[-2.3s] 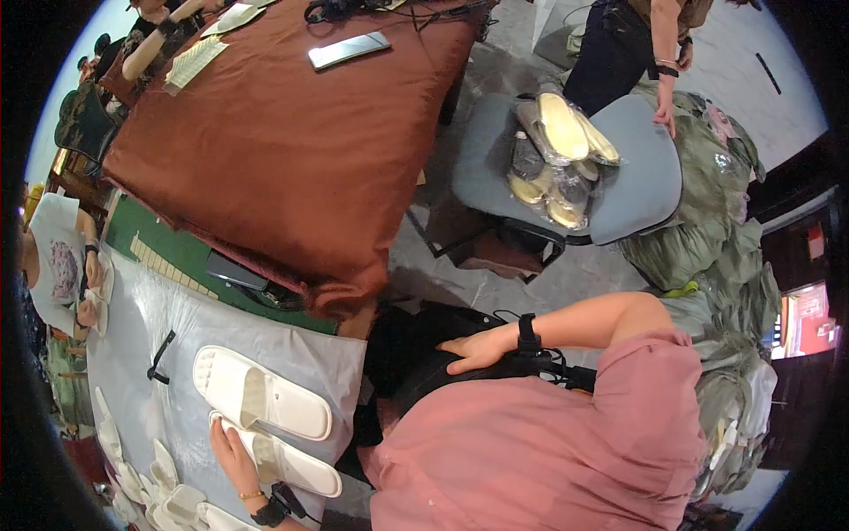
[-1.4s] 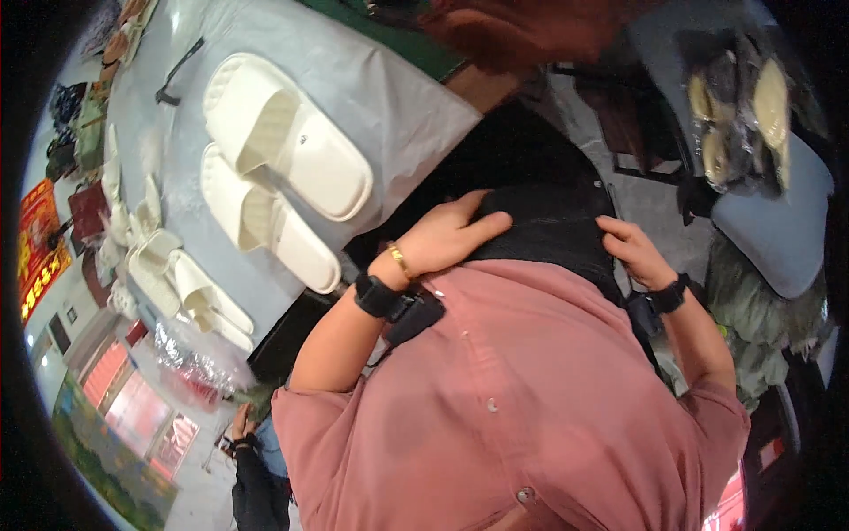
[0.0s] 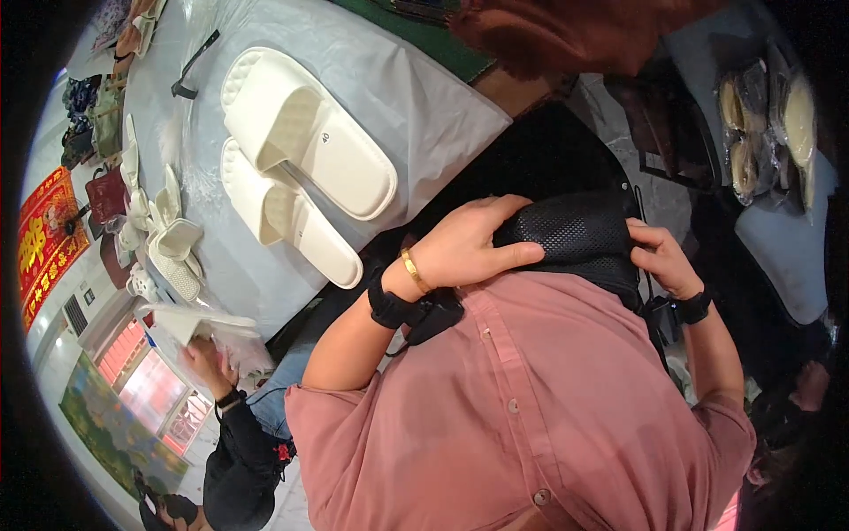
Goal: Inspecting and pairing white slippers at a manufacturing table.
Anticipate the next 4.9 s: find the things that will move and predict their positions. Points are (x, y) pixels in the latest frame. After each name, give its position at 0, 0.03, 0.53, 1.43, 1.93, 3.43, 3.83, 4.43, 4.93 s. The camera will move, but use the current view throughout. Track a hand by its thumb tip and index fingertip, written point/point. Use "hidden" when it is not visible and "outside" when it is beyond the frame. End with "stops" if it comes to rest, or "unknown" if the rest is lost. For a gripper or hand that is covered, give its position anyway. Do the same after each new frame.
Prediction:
thin clear plastic tie: hidden hidden hidden hidden hidden hidden (217, 150) (219, 185) (203, 211)
left hand: (538, 257)/(531, 205) (538, 257)/(531, 205) (539, 258)/(530, 203) (425, 290)/(435, 235) (245, 216)/(236, 198) (222, 139)/(222, 140) (216, 152)/(214, 159) (219, 181)/(222, 183) (203, 218)/(206, 217)
right hand: (632, 257)/(613, 239) (632, 257)/(613, 239) (631, 255)/(612, 238) (608, 225)/(609, 203) (504, 210)/(467, 175) (379, 181)/(358, 169) stops

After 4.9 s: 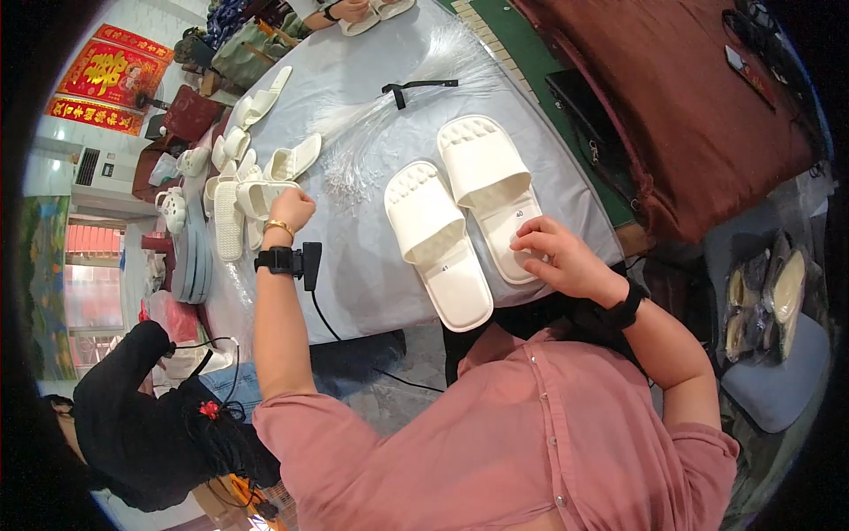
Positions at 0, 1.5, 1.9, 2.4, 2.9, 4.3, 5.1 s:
thin clear plastic tie: (314, 198) (457, 268) (454, 249) (444, 259) (411, 227) (418, 222) (410, 207)
left hand: (312, 202)/(311, 205) (407, 269)/(407, 259) (399, 255)/(396, 248) (410, 255)/(409, 248) (388, 210)/(386, 207) (412, 202)/(393, 212) (393, 174)/(389, 167)
right hand: (530, 265)/(520, 250) (517, 287)/(533, 290) (513, 247)/(529, 260) (488, 258)/(484, 274) (441, 244)/(430, 248) (422, 241)/(411, 239) (424, 251)/(416, 256)

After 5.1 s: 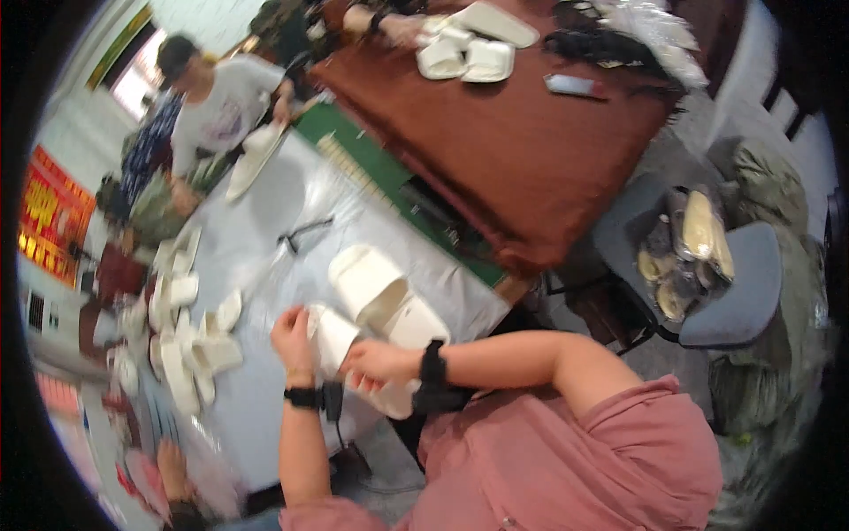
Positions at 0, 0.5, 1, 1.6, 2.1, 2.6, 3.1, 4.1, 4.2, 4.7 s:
thin clear plastic tie: (325, 335) (355, 313) (362, 323) (360, 289) (364, 282) (373, 275) (351, 285) (336, 275) (333, 276) (341, 277)
left hand: (304, 311)/(300, 306) (309, 314)/(300, 306) (326, 290)/(328, 289) (341, 273)/(342, 274) (351, 268)/(351, 267) (366, 266)/(368, 270) (323, 277)/(326, 279) (328, 283)/(333, 280) (326, 283)/(330, 280) (340, 284)/(340, 277)
right hand: (348, 366)/(344, 373) (416, 333)/(413, 331) (415, 374)/(410, 370) (403, 318)/(394, 317) (398, 327)/(394, 317) (393, 341)/(392, 316) (394, 309)/(380, 302) (346, 273)/(340, 273) (345, 271)/(339, 273) (345, 281)/(337, 279)

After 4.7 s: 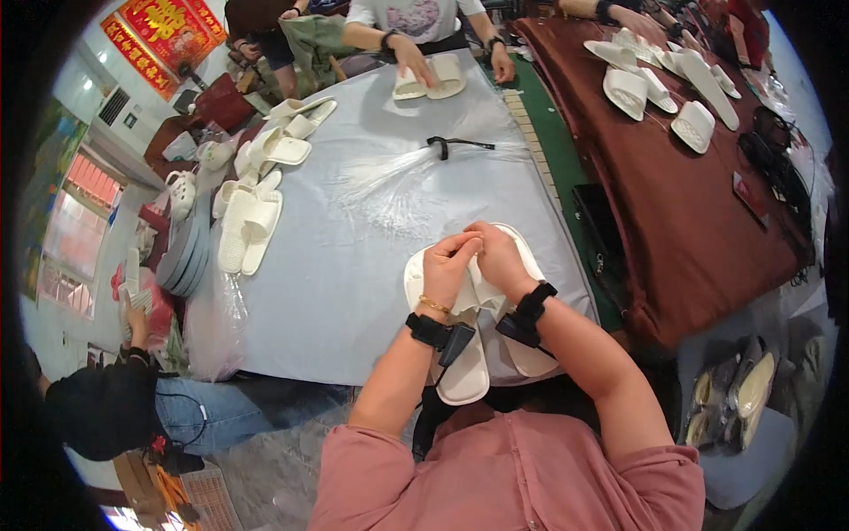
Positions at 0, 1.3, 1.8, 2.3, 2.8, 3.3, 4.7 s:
white slide slipper: (448, 325) (448, 325) (448, 325) (448, 325) (448, 325) (448, 325) (273, 315)
white slide slipper: (516, 299) (516, 299) (516, 299) (516, 299) (516, 299) (516, 299) (282, 270)
left hand: (474, 242)/(477, 235) (457, 231)/(460, 232) (460, 232)/(463, 233) (460, 232)/(464, 233) (463, 233)/(467, 235) (467, 238)/(466, 243) (261, 246)/(245, 231)
right hand: (477, 241)/(469, 234) (475, 240)/(476, 240) (475, 238)/(475, 238) (475, 238)/(475, 237) (475, 238)/(476, 239) (474, 243)/(476, 242) (555, 215)/(550, 212)

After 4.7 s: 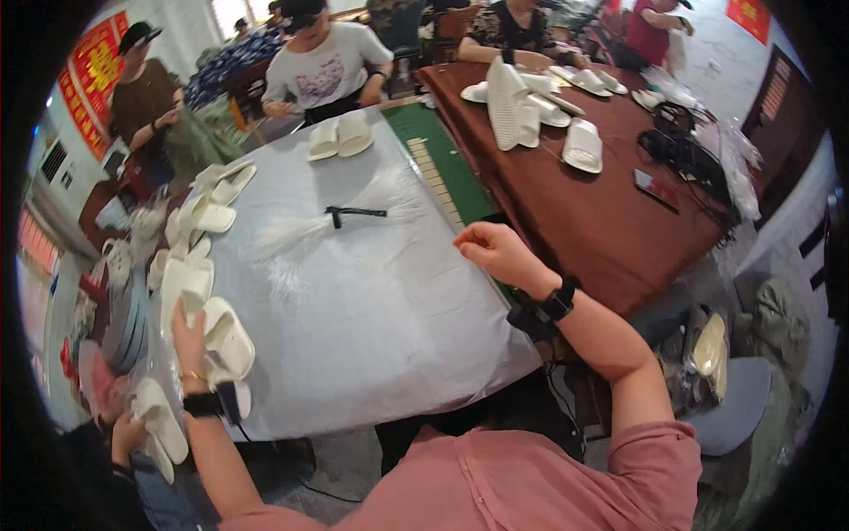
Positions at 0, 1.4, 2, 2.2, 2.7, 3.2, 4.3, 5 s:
white slide slipper: (582, 146) (556, 163) (552, 193) (519, 266) (428, 357) (171, 300) (248, 334) (248, 334)
white slide slipper: (527, 125) (527, 125) (518, 142) (502, 197) (439, 297) (171, 233) (190, 352) (190, 352)
white slide slipper: (504, 104) (504, 104) (504, 104) (504, 104) (504, 104) (504, 104) (484, 118) (592, 156)
white slide slipper: hidden hidden hidden hidden hidden hidden (507, 98) (496, 116)
left hand: (200, 313)/(184, 300) (375, 372)/(358, 354) (376, 371)/(360, 353) (395, 379)/(377, 356) (402, 387)/(398, 356) (173, 335)/(163, 320) (360, 385)/(332, 367) (364, 381)/(341, 363)
right hand: (464, 247)/(460, 245) (575, 169)/(573, 156) (556, 193)/(556, 194) (542, 275)/(535, 266) (460, 365)/(451, 351) (509, 273)/(504, 266) (489, 145)/(501, 145) (652, 183)/(638, 182)

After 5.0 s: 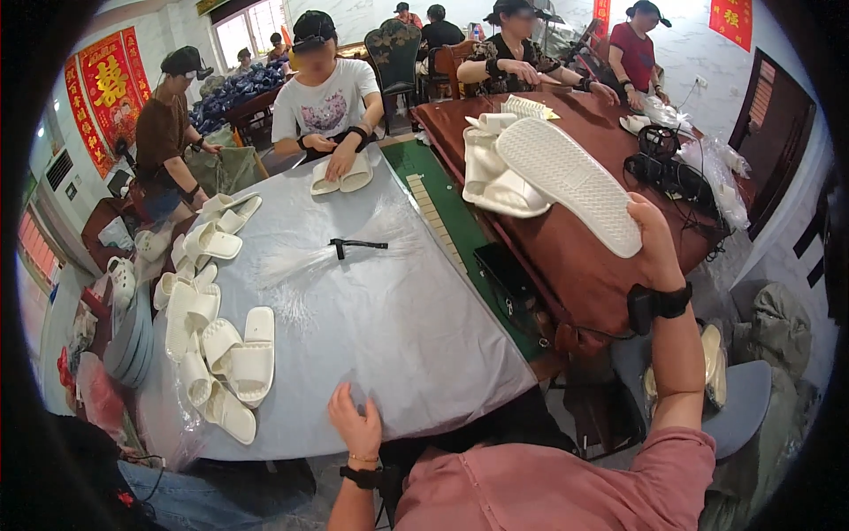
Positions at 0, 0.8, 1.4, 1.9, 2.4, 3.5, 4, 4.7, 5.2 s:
white slide slipper: (568, 185) (407, 338) (461, 351) (435, 355) stops
white slide slipper: (486, 153) (390, 382) (404, 368) (388, 375) stops
bundle of clear plastic ties with black strap: (340, 248) (340, 248) (340, 248) (340, 248) (340, 248) (341, 272) (359, 270) (343, 250) (339, 250)
thin clear plastic tie: hidden hidden hidden hidden (307, 320) (410, 430) (433, 384) (503, 385) (412, 420)
left hand: (367, 403)/(344, 385) (388, 395)/(375, 378) (390, 396)/(374, 378) (352, 383)/(347, 377) (319, 330)/(315, 333) (407, 443)/(399, 445) (350, 318)/(340, 292) (364, 300)/(355, 283) (404, 405)/(414, 407)
right hand: (630, 205)/(617, 205) (483, 322)/(470, 329) (493, 326)/(501, 310) (461, 344)/(457, 322) (466, 347)/(461, 326) (411, 387)/(386, 373) (446, 374)/(439, 383) (507, 375)/(505, 393) (420, 428)/(428, 444)

